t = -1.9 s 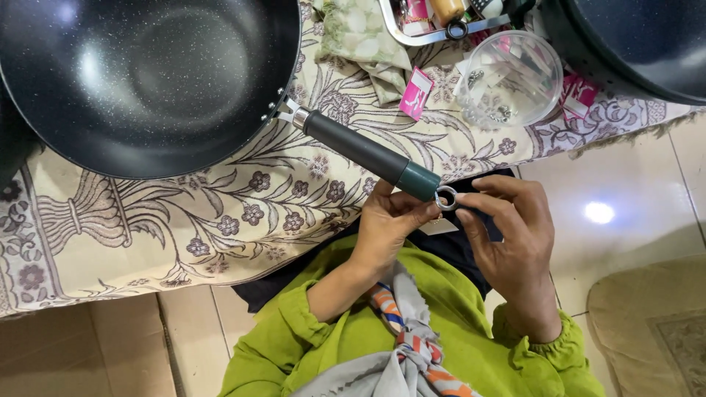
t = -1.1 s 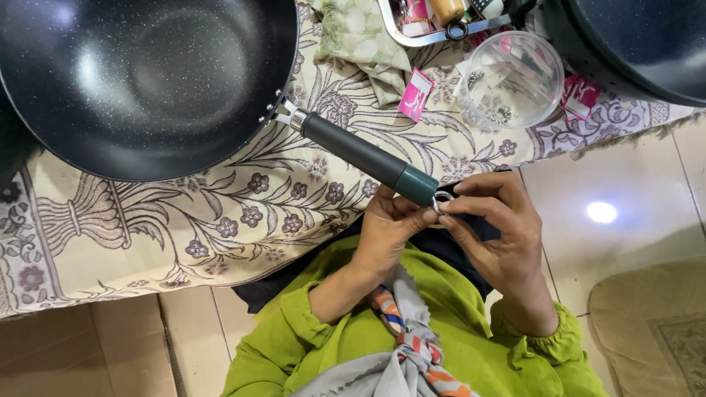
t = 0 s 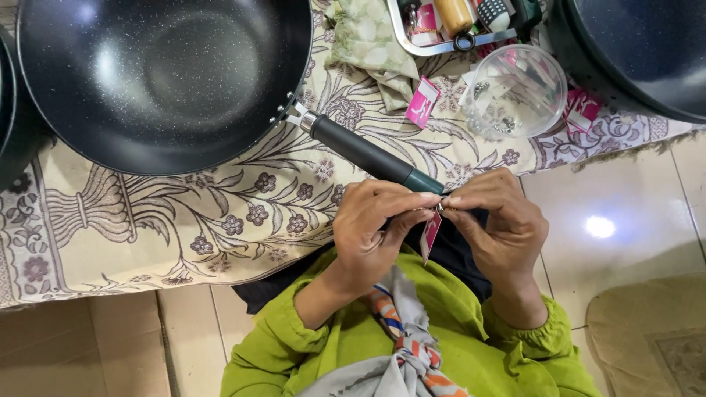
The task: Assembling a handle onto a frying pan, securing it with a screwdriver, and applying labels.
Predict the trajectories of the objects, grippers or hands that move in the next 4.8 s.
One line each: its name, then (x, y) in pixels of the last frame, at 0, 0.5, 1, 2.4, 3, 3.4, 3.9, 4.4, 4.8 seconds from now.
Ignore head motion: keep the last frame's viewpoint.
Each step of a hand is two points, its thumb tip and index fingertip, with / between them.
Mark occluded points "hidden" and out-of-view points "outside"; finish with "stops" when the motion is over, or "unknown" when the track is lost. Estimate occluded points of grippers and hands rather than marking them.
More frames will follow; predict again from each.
pink label tag with gold pin: (430, 234) (430, 236) (442, 227) (455, 227) (441, 235) (436, 236) (446, 235) stops
left hand: (432, 208)/(431, 198) (441, 211)/(431, 196) (446, 202)/(439, 167) (448, 207)/(448, 198) (447, 208)/(448, 201) (446, 211)/(447, 203) (445, 212)/(443, 205) (445, 207)/(442, 205) (444, 205)/(440, 206)

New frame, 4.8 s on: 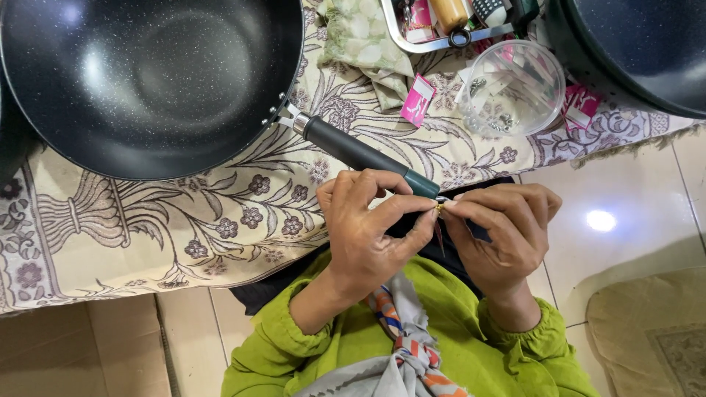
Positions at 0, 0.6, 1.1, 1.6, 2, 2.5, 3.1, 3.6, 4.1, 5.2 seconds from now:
black speckled wok with green-tipped handle: (161, 68) (161, 68) (161, 68) (161, 68) (161, 68) (161, 68) (161, 68) (161, 68) (161, 68) (147, 56)
left hand: (439, 205)/(435, 206) (434, 202)/(431, 203) (432, 201)/(429, 203) (432, 208)/(432, 205) (439, 209)/(435, 209) (440, 206)/(435, 204) (434, 203)/(432, 205) (430, 202)/(427, 204) (436, 213)/(438, 206) (380, 180)/(381, 160)
right hand: (439, 199)/(446, 206) (438, 198)/(447, 208) (434, 207)/(446, 211) (442, 206)/(450, 207) (439, 201)/(449, 204) (435, 202)/(446, 207) (434, 206)/(444, 210) (437, 207)/(445, 209) (450, 211)/(447, 208) (441, 216)/(428, 201)

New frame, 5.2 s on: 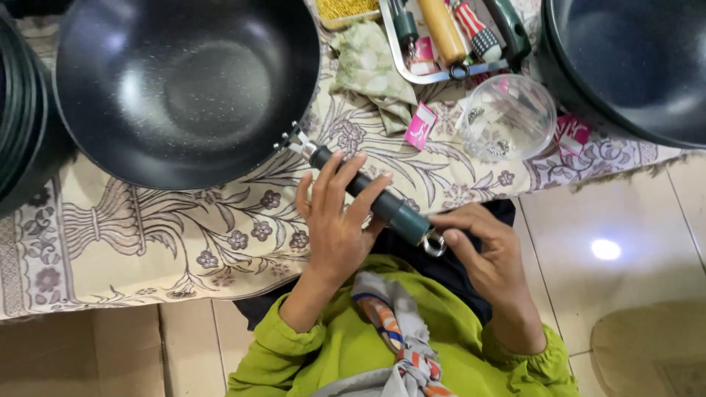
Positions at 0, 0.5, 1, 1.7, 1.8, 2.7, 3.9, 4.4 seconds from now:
black speckled wok with green-tipped handle: (193, 79) (184, 70) (218, 82) (224, 84) (229, 88) (272, 166) (258, 186) (257, 192)
pale green patterned cloth: (372, 73) (372, 73) (372, 73) (372, 73) (372, 73) (372, 73) (372, 73) (358, 42)
left hand: (387, 196)/(390, 177) (307, 242)/(304, 246) (151, 262)/(128, 257) (157, 216)/(156, 203) (153, 219)/(152, 206) (79, 209)/(96, 209) (133, 182)/(133, 192) (96, 211)/(82, 231)
right hand: (444, 231)/(432, 217) (402, 203)/(397, 187) (381, 112)/(378, 79) (378, 103)/(374, 75) (379, 101)/(376, 80) (398, 112)/(388, 96) (408, 100)/(406, 70) (378, 81)/(358, 57)

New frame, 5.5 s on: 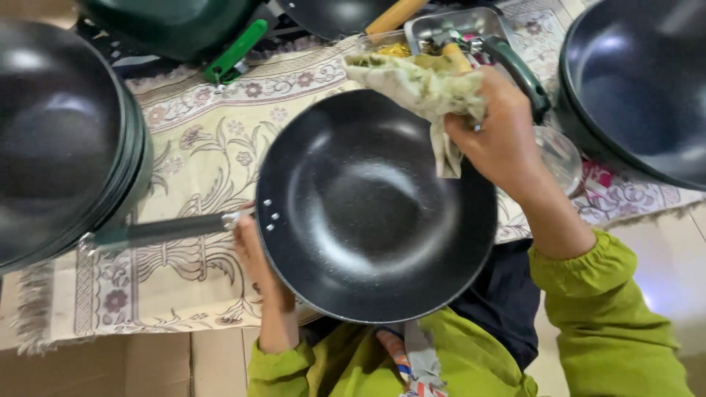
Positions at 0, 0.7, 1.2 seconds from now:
pale green patterned cloth: (421, 90) (321, 129) (275, 161)
left hand: (243, 219)/(250, 211) (254, 218)/(261, 197) (253, 211)/(263, 195)
right hand: (453, 116)/(455, 92) (347, 149)/(311, 101) (321, 151)/(263, 137)

